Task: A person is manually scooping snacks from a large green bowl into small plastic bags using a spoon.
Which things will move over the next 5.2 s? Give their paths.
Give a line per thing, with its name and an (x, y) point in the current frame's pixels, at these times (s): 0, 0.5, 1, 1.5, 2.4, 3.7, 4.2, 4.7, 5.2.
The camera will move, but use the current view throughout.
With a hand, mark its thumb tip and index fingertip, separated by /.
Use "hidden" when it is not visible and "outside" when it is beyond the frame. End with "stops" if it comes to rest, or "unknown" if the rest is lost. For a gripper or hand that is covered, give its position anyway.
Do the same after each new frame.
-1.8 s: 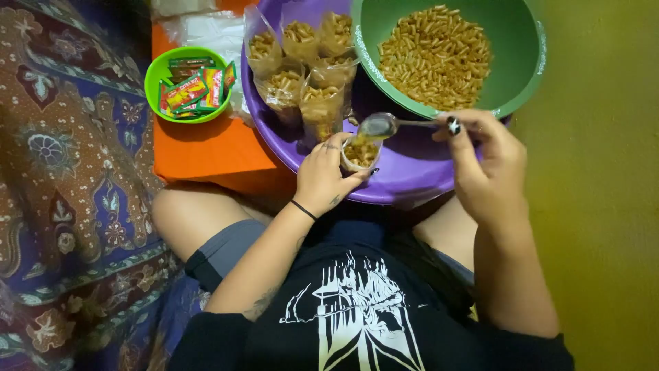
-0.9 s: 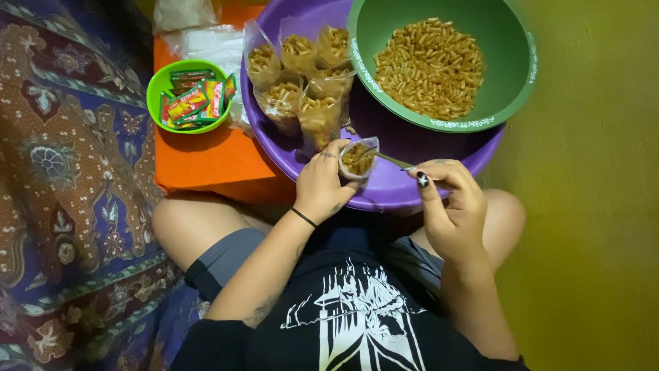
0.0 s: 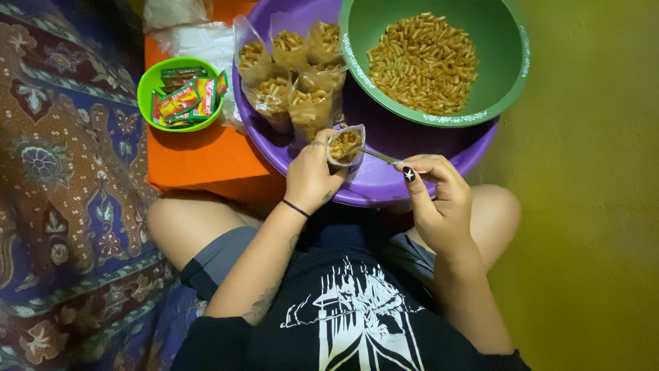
metal spoon: (382, 157) (379, 149) (383, 147) (464, 74) (441, 97) (449, 80) (459, 73) (434, 83) (452, 70)
small clear plastic snack bag: (345, 147) (346, 149) (346, 151) (349, 152) stops
left hand: (346, 169)/(337, 137) (348, 168)/(334, 136) (353, 175)/(333, 136) (357, 172)/(334, 133) (356, 177)/(334, 132) (357, 175)/(340, 140) (361, 181)/(338, 137) (361, 184)/(339, 141) (358, 179)/(337, 137)
right hand: (408, 169)/(400, 169) (406, 156)/(398, 160) (411, 153)/(409, 158) (496, 74)/(494, 69) (481, 90)/(474, 86) (494, 77)/(491, 69) (491, 72)/(485, 66) (465, 65)/(457, 66) (497, 56)/(489, 53)

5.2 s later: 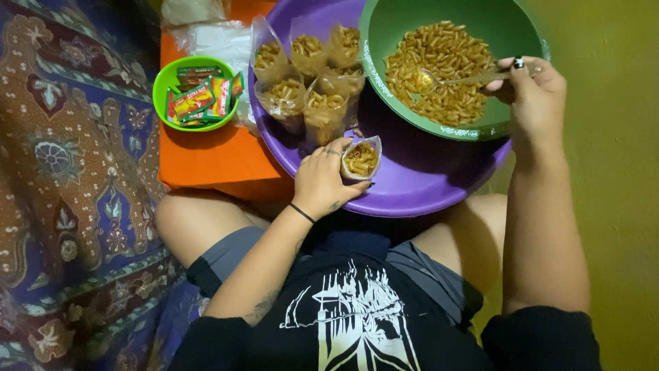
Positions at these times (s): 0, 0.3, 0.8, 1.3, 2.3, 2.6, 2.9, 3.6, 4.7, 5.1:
metal spoon: (468, 78) (429, 123) (399, 142) (402, 148) (390, 161) (396, 166) (409, 164) (475, 81) (466, 93) (503, 89)
left hand: (366, 184)/(347, 140) (366, 182)/(348, 139) (365, 180)/(354, 140) (352, 157)/(350, 145) (344, 141)/(346, 115) (356, 138)/(349, 139) (357, 165)/(326, 127) (360, 185)/(342, 139) (367, 188)/(348, 138) (366, 187)/(349, 137)
right hand: (515, 67)/(507, 63) (478, 101)/(470, 99) (432, 154)/(418, 144) (433, 160)/(427, 158) (411, 173)/(404, 175) (422, 179)/(416, 182) (440, 180)/(432, 180) (479, 140)/(470, 138) (505, 82)/(499, 79) (538, 85)/(535, 79)

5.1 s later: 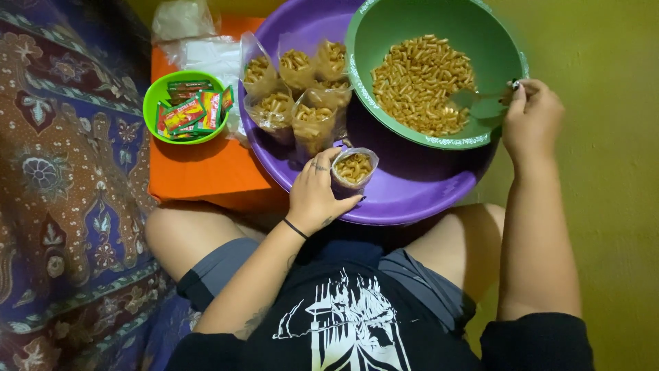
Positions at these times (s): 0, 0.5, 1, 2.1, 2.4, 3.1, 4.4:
metal spoon: (488, 97) (455, 110) (463, 105) (392, 164) (382, 176) (401, 173) (438, 166)
left hand: (358, 197)/(339, 148) (358, 202)/(339, 151) (358, 204)/(338, 152) (363, 190)/(351, 148) (362, 196)/(351, 146) (347, 155)/(347, 139) (351, 159)/(341, 143)
right hand: (521, 92)/(518, 86) (479, 100)/(473, 101) (512, 85)/(502, 88) (409, 175)/(402, 172) (395, 184)/(393, 185) (421, 182)/(419, 186) (477, 183)/(450, 172)

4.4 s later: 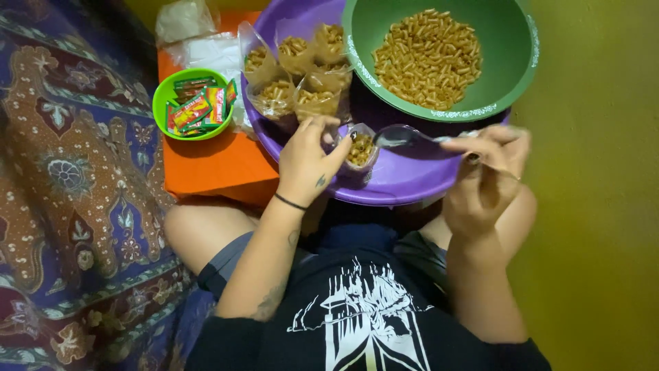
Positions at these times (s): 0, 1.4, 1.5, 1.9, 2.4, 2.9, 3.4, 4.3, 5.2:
metal spoon: (432, 139) (455, 132) (475, 137) (498, 66) (443, 76) (452, 73) (417, 113) (441, 138) (412, 152)
left hand: (348, 142)/(337, 126) (350, 168)/(345, 161) (353, 170)/(348, 162) (364, 187)/(333, 138) (361, 188)/(343, 141) (360, 183)/(337, 133) (358, 182)/(339, 134) (355, 178)/(339, 138) (355, 177)/(338, 138)
right hand: (472, 153)/(445, 144) (486, 89)/(477, 102) (510, 87)/(486, 107) (542, 40)/(528, 48) (463, 71)/(456, 67) (480, 54)/(473, 60) (444, 91)/(438, 93) (473, 148)/(464, 146) (436, 152)/(427, 149)

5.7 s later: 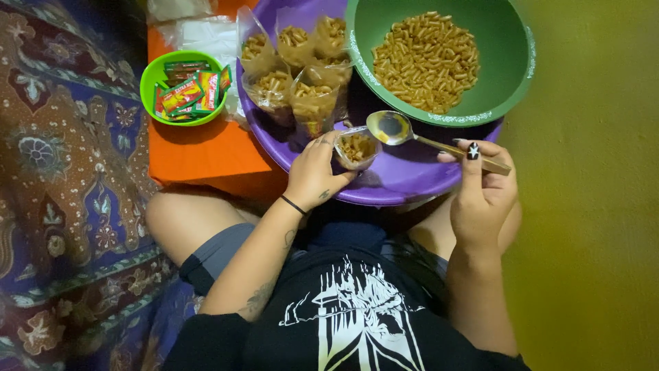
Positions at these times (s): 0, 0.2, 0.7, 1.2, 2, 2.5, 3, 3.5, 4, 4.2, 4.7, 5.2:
metal spoon: (435, 145) (414, 135) (402, 152) (466, 67) (458, 95) (468, 85) (417, 118) (423, 148) (422, 138) (424, 137) (423, 133) (483, 51)
small clear plastic snack bag: (355, 150) (359, 151) (359, 147) (361, 151) (360, 152) (361, 152) (359, 151) (361, 152) (363, 147) (362, 143) (359, 136) (367, 139)
left hand: (356, 173)/(343, 135) (357, 176)/(344, 137) (356, 172)/(343, 136) (361, 179)/(345, 133) (363, 180)/(344, 138) (362, 178)/(345, 136) (362, 173)/(344, 137) (361, 179)/(343, 136) (359, 173)/(341, 136) (357, 169)/(341, 132) (358, 161)/(341, 128) (361, 161)/(351, 126)
right hand: (474, 148)/(468, 143) (441, 157)/(435, 148) (423, 171)/(417, 165) (487, 76)/(487, 68) (491, 76)/(481, 85) (512, 66)/(506, 69) (446, 120)/(434, 127) (483, 151)/(464, 150) (479, 156)/(463, 150) (479, 155)/(464, 149) (481, 152)/(465, 144) (519, 55)/(517, 51)

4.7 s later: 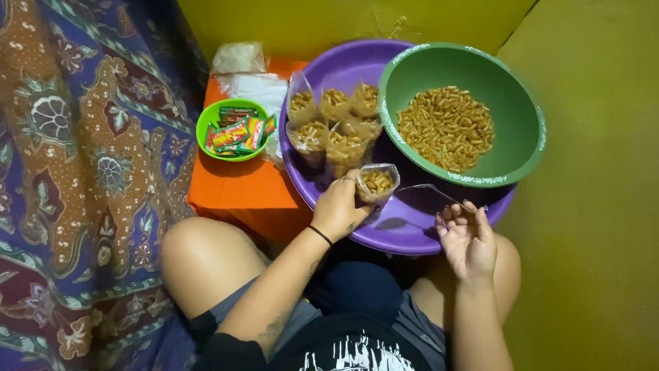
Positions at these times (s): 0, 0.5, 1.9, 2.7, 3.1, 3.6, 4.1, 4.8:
metal spoon: (432, 189) (487, 125) (470, 158) (433, 164) (430, 173) (421, 180) (415, 181) (415, 183)
left hand: (373, 208)/(361, 177) (376, 208)/(369, 176) (382, 209)/(372, 172) (379, 206)/(369, 173) (377, 202)/(374, 161) (374, 207)/(366, 174) stops
right hand: (486, 211)/(470, 202) (518, 132)/(516, 129) (509, 151)/(500, 153) (474, 170)/(459, 170) (452, 179)/(449, 183) (443, 184)/(440, 190) (433, 184)/(431, 192) (436, 186)/(435, 195)

